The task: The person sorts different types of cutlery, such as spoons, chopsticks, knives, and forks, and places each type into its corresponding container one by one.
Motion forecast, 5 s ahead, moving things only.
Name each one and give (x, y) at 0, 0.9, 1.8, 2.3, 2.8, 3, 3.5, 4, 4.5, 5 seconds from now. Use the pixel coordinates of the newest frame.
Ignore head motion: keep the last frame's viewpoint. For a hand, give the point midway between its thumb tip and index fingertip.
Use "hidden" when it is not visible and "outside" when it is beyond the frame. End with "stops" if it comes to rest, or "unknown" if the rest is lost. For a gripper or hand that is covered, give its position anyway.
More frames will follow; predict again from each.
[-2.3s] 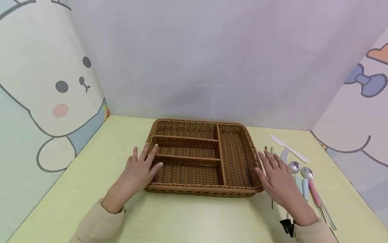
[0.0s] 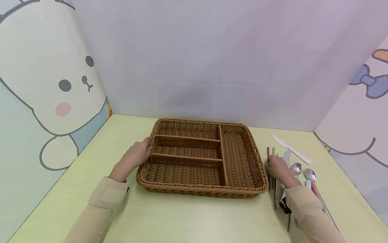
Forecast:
brown-handled metal chopstick: (269, 168) (268, 167) (258, 159) (249, 162) (245, 165) stops
right hand: (273, 168) (273, 168) (258, 159) (249, 163) (247, 166) (246, 166) (245, 165) (251, 154) (267, 153) (276, 166)

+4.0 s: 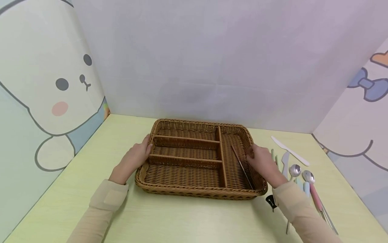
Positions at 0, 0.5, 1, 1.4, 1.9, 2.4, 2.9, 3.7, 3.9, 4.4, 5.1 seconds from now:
green-handled metal chopstick: (273, 179) (273, 179) (273, 179) (273, 179) (273, 179) (273, 179) (272, 179) (272, 176) (273, 174) (272, 167) (258, 161)
right hand: (251, 156) (267, 155) (275, 168) (278, 170) (278, 169) (276, 167) (275, 169) (273, 171) (273, 170) (272, 161) (256, 157)

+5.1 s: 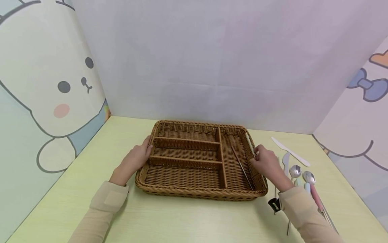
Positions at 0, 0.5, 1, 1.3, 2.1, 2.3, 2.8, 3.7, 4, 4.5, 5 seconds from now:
green-handled metal chopstick: (258, 161) (247, 164) (244, 168) (243, 169) (240, 169) stops
right hand: (256, 157) (245, 159) (243, 163) (241, 163) (236, 168) (236, 169) (240, 165) (268, 159) (275, 167) (279, 177) (279, 179)

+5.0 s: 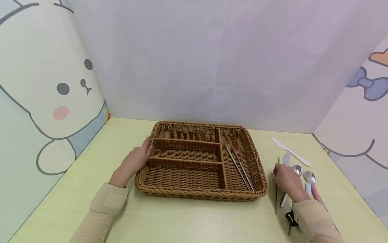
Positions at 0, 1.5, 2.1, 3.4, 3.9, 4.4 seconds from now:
brown-handled metal chopstick: (276, 188) (274, 185) (275, 178) (255, 161) (251, 160) (244, 163)
right hand: (279, 179) (273, 179) (274, 171) (253, 151) (248, 155) (240, 160)

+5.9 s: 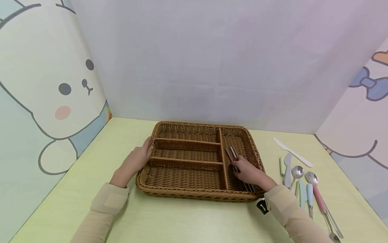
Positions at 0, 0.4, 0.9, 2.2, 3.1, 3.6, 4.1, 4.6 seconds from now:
green-handled fork: (283, 181) (283, 181) (283, 181) (283, 181) (284, 181) (284, 181) (283, 174) (274, 168)
right hand: (233, 169) (235, 168) (246, 160) (282, 167) (284, 171) (282, 172) (280, 166) (268, 160)

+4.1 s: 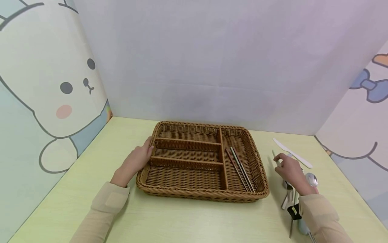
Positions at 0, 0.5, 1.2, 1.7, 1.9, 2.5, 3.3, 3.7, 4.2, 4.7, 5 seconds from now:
green-handled fork: (283, 175) (274, 168) (245, 162) (222, 168) (215, 172) (203, 176) (194, 178) stops
right hand: (280, 167) (268, 160) (240, 162) (218, 171) (209, 175) (194, 181) (185, 184) (183, 186) (186, 187) (185, 183) (191, 179)

